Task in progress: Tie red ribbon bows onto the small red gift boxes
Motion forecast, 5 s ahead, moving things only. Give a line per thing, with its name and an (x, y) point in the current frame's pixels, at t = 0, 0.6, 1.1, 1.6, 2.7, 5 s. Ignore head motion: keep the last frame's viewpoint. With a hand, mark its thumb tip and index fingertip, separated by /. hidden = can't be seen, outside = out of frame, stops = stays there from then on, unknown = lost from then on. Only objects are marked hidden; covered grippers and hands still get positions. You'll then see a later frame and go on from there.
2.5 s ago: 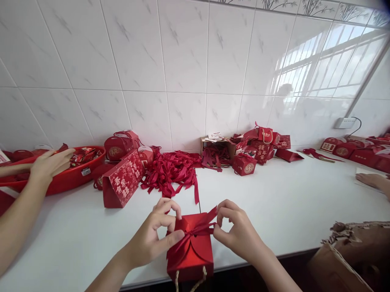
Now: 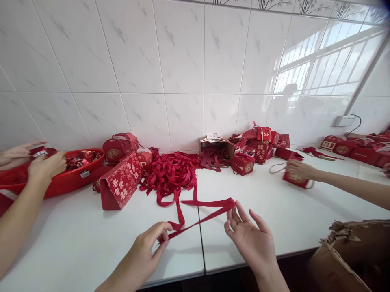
long red ribbon: (204, 209) (206, 198) (207, 198) stops
triangular red box with white tag: hidden (238, 145) (238, 145) (239, 149) (240, 148) (247, 150)
left hand: (166, 239)/(172, 233) (167, 219)/(166, 225) unknown
right hand: (247, 210)/(237, 201) (234, 167)/(231, 166) (245, 163)/(248, 161) (238, 161)/(246, 153) (239, 158)/(242, 148) (239, 161)/(245, 154)

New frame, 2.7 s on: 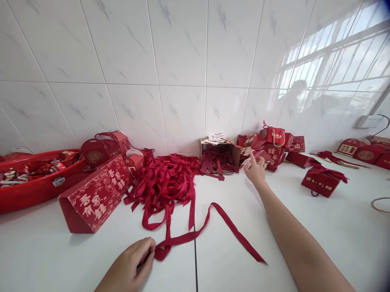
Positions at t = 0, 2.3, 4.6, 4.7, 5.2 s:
long red ribbon: (205, 223) (205, 223) (188, 245) (175, 252) (130, 233)
triangular red box with white tag: (253, 157) (257, 156) (267, 169) stops
right hand: (246, 164)/(250, 152) (246, 167)/(254, 159) (260, 279)/(252, 249) outside/(229, 251) (193, 248)/(196, 246)

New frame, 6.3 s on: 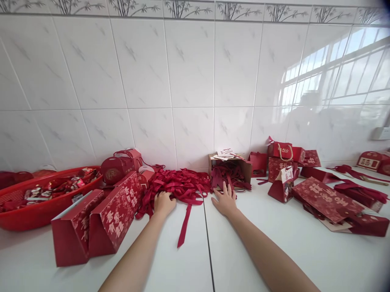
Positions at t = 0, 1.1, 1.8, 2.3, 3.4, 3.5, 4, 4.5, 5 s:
short red ribbon strip: hidden hidden hidden hidden hidden hidden (206, 204) (195, 212) (193, 213)
left hand: (173, 199)/(173, 197) (183, 213)/(183, 217) (185, 214)/(183, 219) (185, 214)/(183, 219) (187, 229)/(187, 205) (185, 229)/(185, 204) (184, 227)/(188, 205) (195, 221)/(196, 214) (195, 220)/(197, 214)
right hand: (212, 198)/(214, 189) (223, 183)/(222, 177) (210, 190)/(209, 182) (210, 189)/(204, 182) (220, 195)/(219, 193) (219, 195)/(217, 193) (206, 206)/(208, 204) (200, 221)/(200, 216) (200, 224)/(199, 219)

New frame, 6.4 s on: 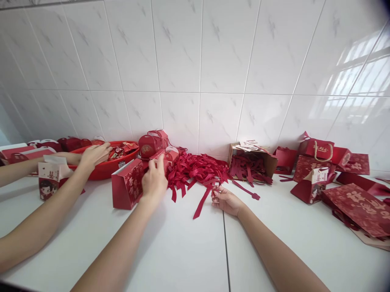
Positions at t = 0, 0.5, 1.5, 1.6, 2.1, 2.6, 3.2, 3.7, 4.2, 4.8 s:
triangular red floral gift box: (155, 167) (203, 182) (202, 200) (202, 200) stops
short red ribbon strip: (213, 188) (218, 174) (202, 180) (202, 180) (204, 178) (210, 182) (202, 183) stops
left hand: (162, 173)/(163, 157) (199, 186)/(195, 169) (200, 183)/(203, 182) (200, 183)/(203, 182) (200, 183)/(202, 180) (194, 183)/(201, 183) (198, 184)/(202, 186) (196, 184)/(200, 188) (197, 187)/(199, 190) (200, 188)/(202, 190)
right hand: (215, 192)/(215, 190) (218, 182)/(217, 180) (206, 186)/(204, 185) (206, 185)/(204, 184) (208, 183)/(206, 183) (207, 184)/(212, 182) (208, 190)/(209, 190) stops

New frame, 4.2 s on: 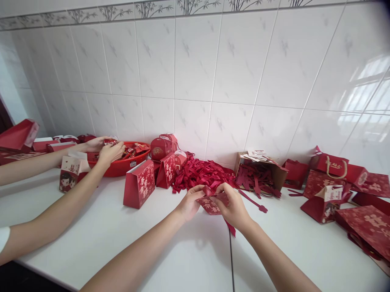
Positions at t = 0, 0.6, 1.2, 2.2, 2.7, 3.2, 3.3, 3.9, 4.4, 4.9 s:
triangular red floral gift box: (210, 203) (211, 202) (209, 203) (212, 202) (214, 210) (212, 196) (212, 197) (213, 198) (212, 200) (211, 193)
short red ribbon strip: (210, 191) (212, 190) (207, 196) (212, 190) (218, 187) (218, 195) (218, 195) (218, 195) (215, 195) (215, 190)
left hand: (207, 192)/(208, 195) (210, 193)/(212, 195) (207, 195)/(209, 195) (208, 194)/(211, 195) (216, 197)/(214, 192) (209, 196)/(215, 196) (209, 196)/(215, 197) (211, 196)/(215, 195) (211, 198)/(217, 195) (209, 196)/(214, 193)
right hand: (216, 198)/(218, 197) (217, 197)/(218, 196) (215, 202)/(216, 201) (216, 198)/(219, 198) (220, 193)/(223, 191) (222, 198)/(217, 195) (219, 199)/(218, 197) (221, 197)/(216, 194) (224, 201)/(216, 199) (219, 197)/(215, 186)

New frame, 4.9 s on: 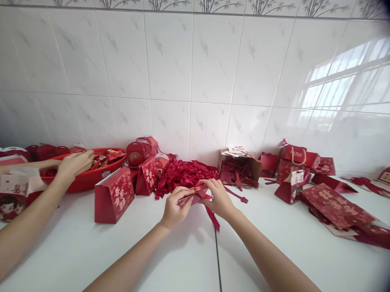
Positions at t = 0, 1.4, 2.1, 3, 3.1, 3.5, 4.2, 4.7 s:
triangular red floral gift box: (195, 195) (278, 183) stops
triangular red floral gift box: (114, 195) (125, 189) (197, 204) (192, 210) stops
short red ribbon strip: hidden hidden hidden hidden hidden hidden (248, 172) (213, 178)
left hand: (194, 198)/(198, 195) (138, 173)/(99, 160) (192, 192)/(180, 173) (189, 195)/(186, 192) stops
right hand: (205, 198)/(200, 188) (265, 190)/(270, 188) (218, 188)/(217, 166) (226, 182)/(222, 185) (240, 183)/(237, 182) (260, 182)/(262, 183) (251, 171)/(255, 171) (228, 182)/(229, 177)

